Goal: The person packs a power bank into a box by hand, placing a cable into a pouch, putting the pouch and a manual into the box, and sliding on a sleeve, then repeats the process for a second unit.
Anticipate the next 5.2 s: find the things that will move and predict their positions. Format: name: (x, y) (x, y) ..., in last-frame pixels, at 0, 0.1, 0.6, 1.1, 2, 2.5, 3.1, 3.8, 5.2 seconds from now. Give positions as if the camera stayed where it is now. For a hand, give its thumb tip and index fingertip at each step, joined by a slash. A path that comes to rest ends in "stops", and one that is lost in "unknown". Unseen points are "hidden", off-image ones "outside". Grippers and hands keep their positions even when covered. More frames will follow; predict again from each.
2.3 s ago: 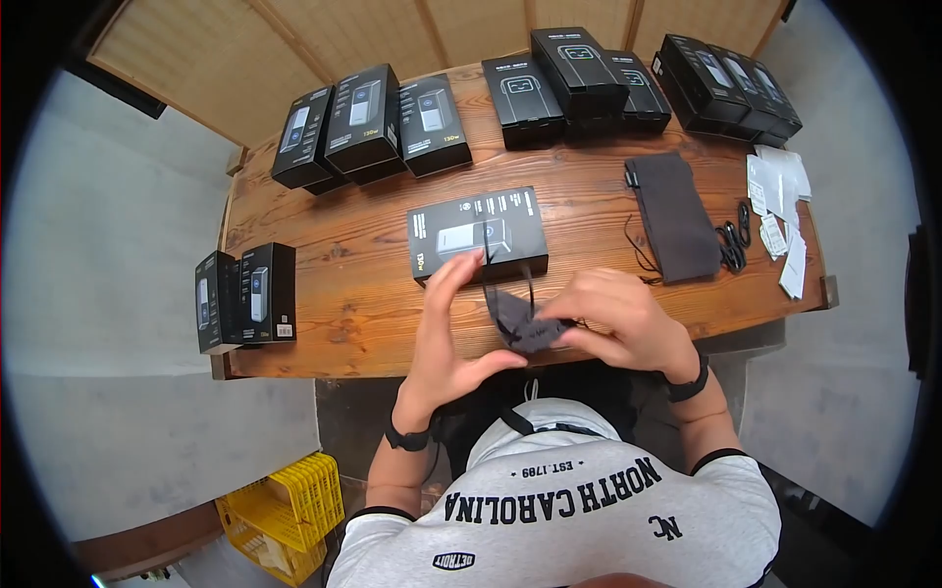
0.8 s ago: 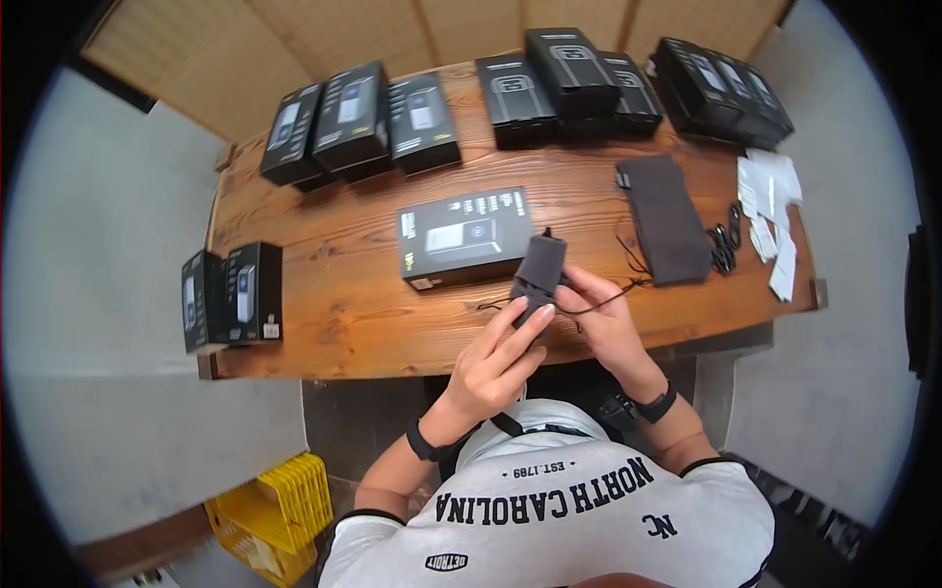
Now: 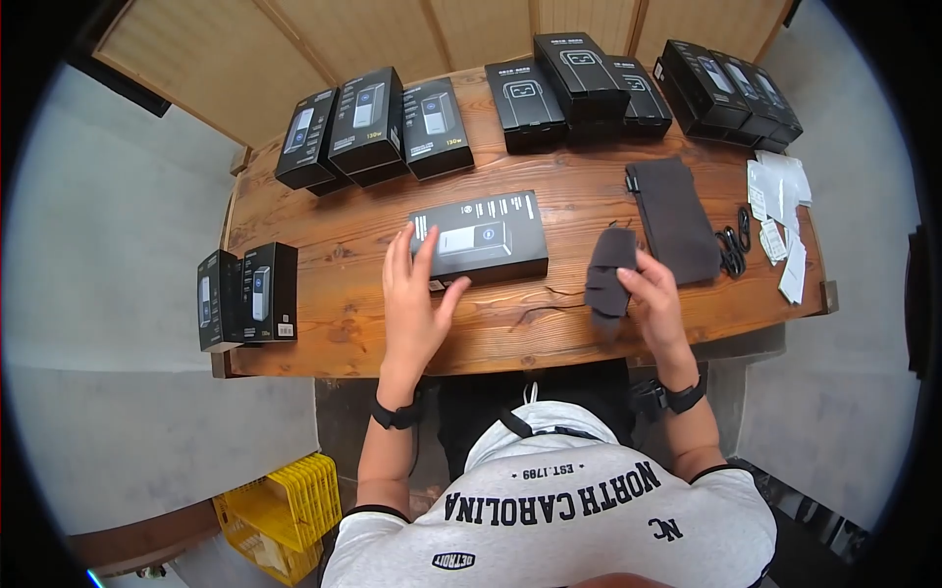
gray drawstring pouch: (609, 275) (628, 256) (624, 82) (607, 86) (591, 276) (605, 353) (584, 275) (618, 269) (551, 282)
black printed box sleeve: (478, 238) (478, 238) (477, 235) (413, 241) stops
black box with smiley drawing: (580, 73) (580, 73) (578, 73) (570, 67) (565, 191) (548, 275) (547, 273) (557, 277) (542, 278)
left hand: (460, 283)/(441, 231) (470, 293)/(451, 229) (505, 272)/(490, 190) (498, 204)/(468, 142) (544, 229)/(531, 218) (507, 317)/(521, 307) (520, 241)/(513, 176) (522, 273)/(519, 211) (535, 350)/(563, 345)
right hand: (621, 270)/(605, 254) (641, 247)/(623, 231) (621, 59)/(623, 71) (601, 63)/(607, 78) (593, 275)/(591, 254) (615, 353)/(603, 317) (588, 261)/(565, 249) (616, 268)/(617, 259) (560, 273)/(573, 259)

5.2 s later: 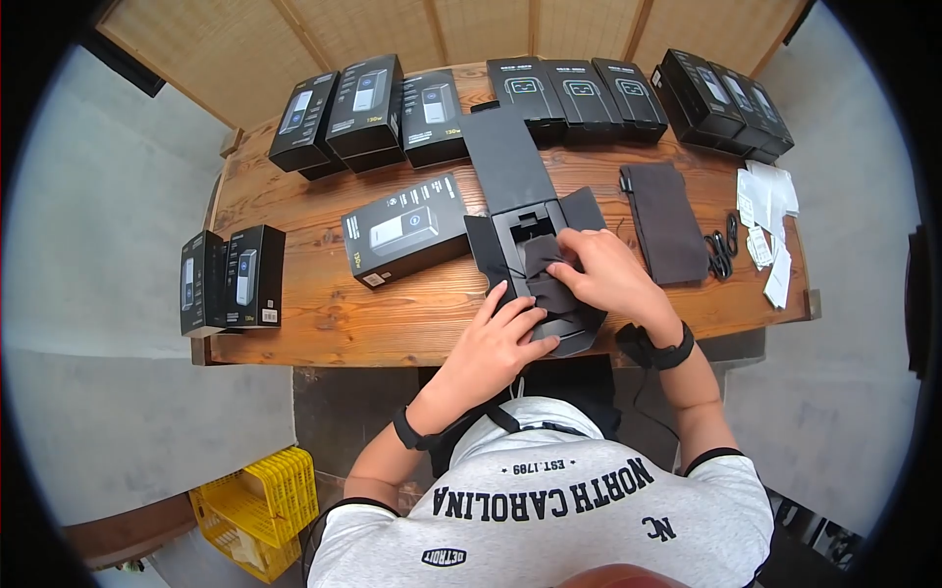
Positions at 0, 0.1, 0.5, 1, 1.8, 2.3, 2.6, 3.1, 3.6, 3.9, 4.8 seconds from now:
white paper manuals: (779, 275) (779, 275) (779, 275) (779, 275) (777, 275) (763, 222) (745, 202) (702, 212) (549, 254) (549, 261) (553, 264)
left hand: (528, 341)/(556, 337) (528, 342)/(557, 338) (532, 341)/(561, 336) (534, 342)/(561, 336) (524, 343)/(555, 334) (525, 344)/(555, 334) (526, 345)/(554, 336) (522, 349)/(554, 335) (528, 348)/(553, 335) (528, 349)/(553, 336) (532, 339)/(563, 313)
right hand: (556, 265)/(568, 252) (551, 267)/(563, 252) (552, 252)/(559, 240) (668, 245)/(673, 222) (775, 277)/(791, 272) (765, 207)/(764, 219) (736, 204)/(746, 210) (698, 204)/(709, 169) (554, 260)/(557, 199) (571, 284)/(564, 252) (568, 263)/(565, 248)

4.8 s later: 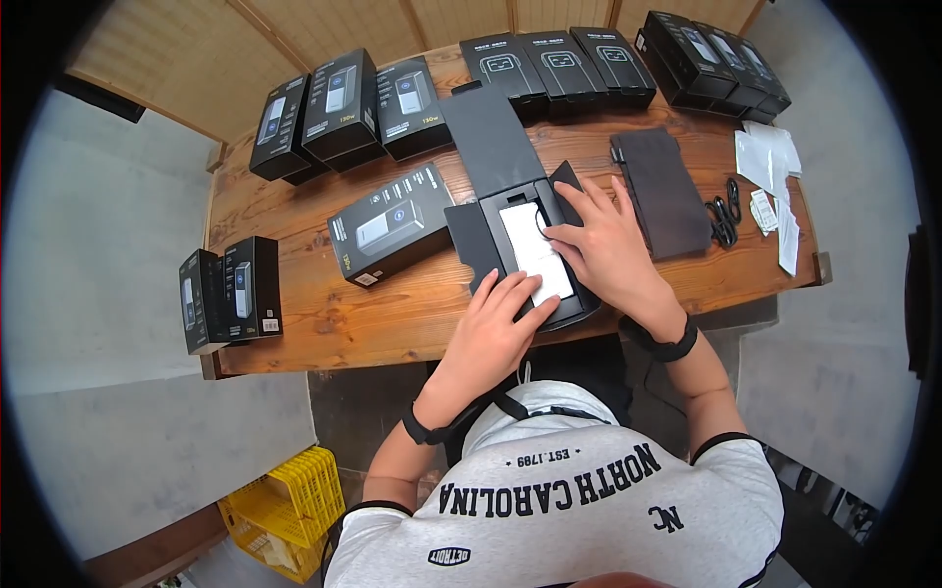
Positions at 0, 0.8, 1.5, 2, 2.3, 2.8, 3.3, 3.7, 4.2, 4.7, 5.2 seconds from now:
black printed box sleeve: (391, 223) (391, 223) (391, 223) (391, 223) (391, 223) (391, 223) (391, 223) (412, 237) (429, 272) (446, 276) (461, 271)
black box with smiley drawing: (533, 253) (533, 253) (535, 251) (529, 269) (526, 242) (519, 233) (518, 232) (527, 229) (553, 275) (559, 274) (568, 258)
left hand: (528, 327)/(557, 298) (519, 330)/(546, 299) (544, 314)/(564, 277) (530, 335)/(554, 307) (528, 323)/(533, 285) (499, 309)/(508, 277) (425, 275)/(392, 201) (400, 292)/(380, 209) (418, 314)/(406, 235) (434, 318)/(422, 245) (415, 271)/(388, 240)
right hand: (559, 245)/(555, 228) (556, 235)/(552, 209) (572, 249)/(556, 234) (578, 154)/(551, 142) (548, 303)/(530, 281) (548, 305)/(528, 281) (508, 291)/(516, 229) (550, 294)/(568, 210) (606, 325)/(572, 245) (611, 316)/(561, 244) (603, 244)/(598, 204)

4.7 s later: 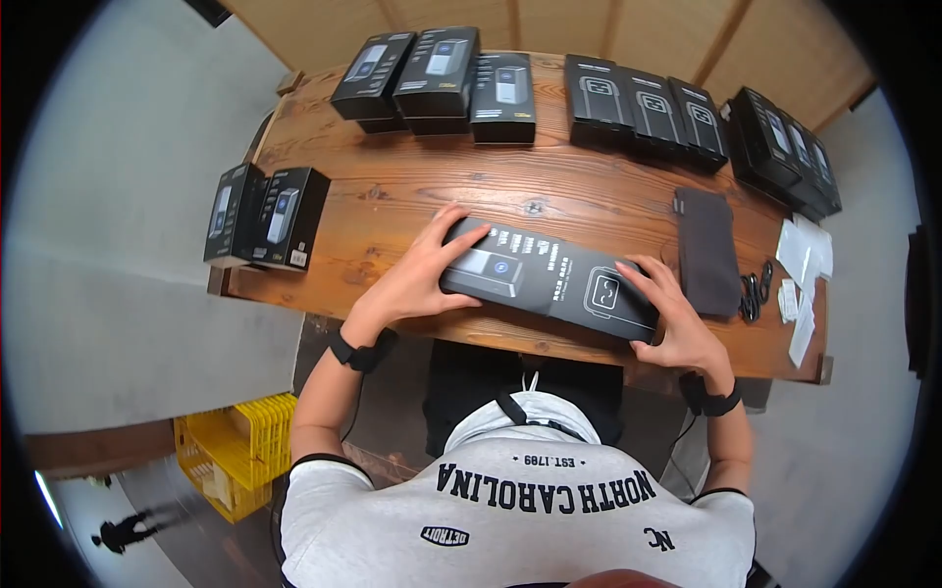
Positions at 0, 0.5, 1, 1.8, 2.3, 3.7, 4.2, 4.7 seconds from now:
black printed box sleeve: (500, 265) (513, 265) (551, 273) (529, 92) (531, 91) (506, 80) stops
black box with smiley drawing: (606, 295) (614, 285) (620, 275) hidden hidden hidden hidden hidden
black box with smiley drawing: (699, 122) (699, 122) (699, 122) (699, 122) (699, 122) (699, 122) (698, 121) (725, 124)
left hand: (475, 301)/(488, 227) (473, 250)/(450, 213) (519, 307)/(512, 220) (538, 138)/(523, 97) (538, 152)/(532, 89) (523, 283)/(523, 238) stops
right hand: (639, 349)/(618, 269) (652, 282)/(654, 244) (638, 254)/(617, 230) (641, 261)/(623, 241) (635, 262)/(615, 246) (689, 199)/(704, 169) (685, 136)/(719, 128) (712, 162)/(758, 137)

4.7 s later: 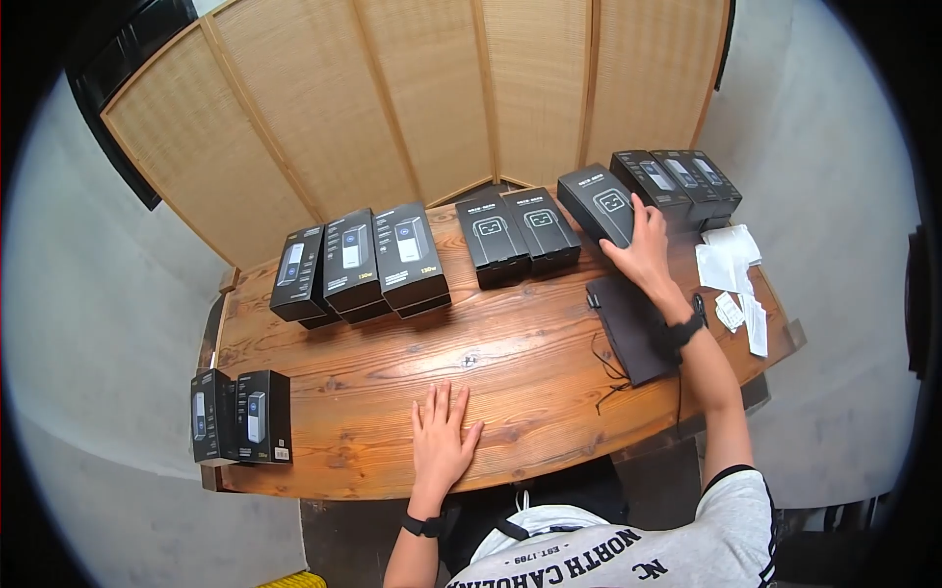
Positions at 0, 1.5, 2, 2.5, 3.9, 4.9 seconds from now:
black box with smiley drawing: (603, 206) (524, 392) (519, 387) (524, 389) (521, 387) (517, 378)
gray drawstring pouch: (634, 329) (634, 329) (634, 329) (634, 329) (636, 319) (596, 393)
left hand: (479, 423)/(464, 389) (519, 435)/(495, 389) (525, 431)/(504, 388) (526, 428)/(497, 381) (527, 460)/(548, 445) (581, 442)/(599, 432)
right hand: (605, 246)/(636, 198) (532, 377)/(531, 321) (524, 409)/(535, 351) (568, 379)/(564, 354) (650, 373)/(646, 359) (657, 378)/(656, 371)

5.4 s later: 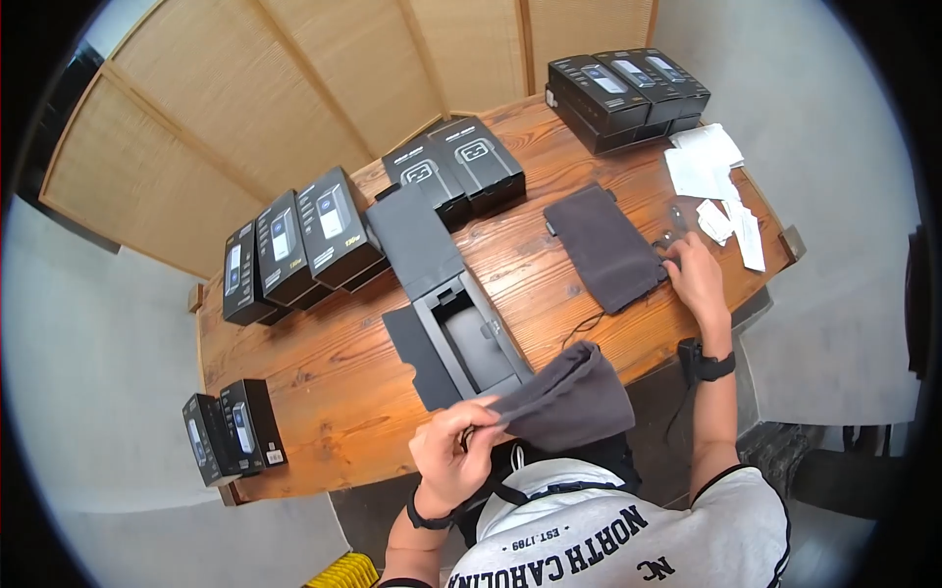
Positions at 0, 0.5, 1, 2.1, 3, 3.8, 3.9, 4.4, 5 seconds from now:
gray drawstring pouch: (571, 400) (499, 394) (490, 428) (531, 429) (516, 409) (522, 430) (539, 406) (555, 369) (568, 359)
coiled black cable: (670, 248) (638, 238) (497, 407) hidden hidden hidden hidden hidden hidden
left hand: (490, 416)/(483, 414) (459, 387)/(454, 381) (471, 427)/(472, 420) (424, 438)/(436, 425) (481, 434)/(467, 399) (536, 443)/(528, 416) (539, 435)/(533, 410) (561, 458)/(546, 394) (515, 428)/(517, 404)
right hand: (669, 264)/(672, 258) (642, 258)/(639, 247) (528, 395)/(514, 391) (518, 422)/(521, 407) (513, 405)/(514, 398) (505, 422)/(498, 411) (518, 383)/(511, 374) (547, 297)/(539, 294) (605, 271)/(592, 261)

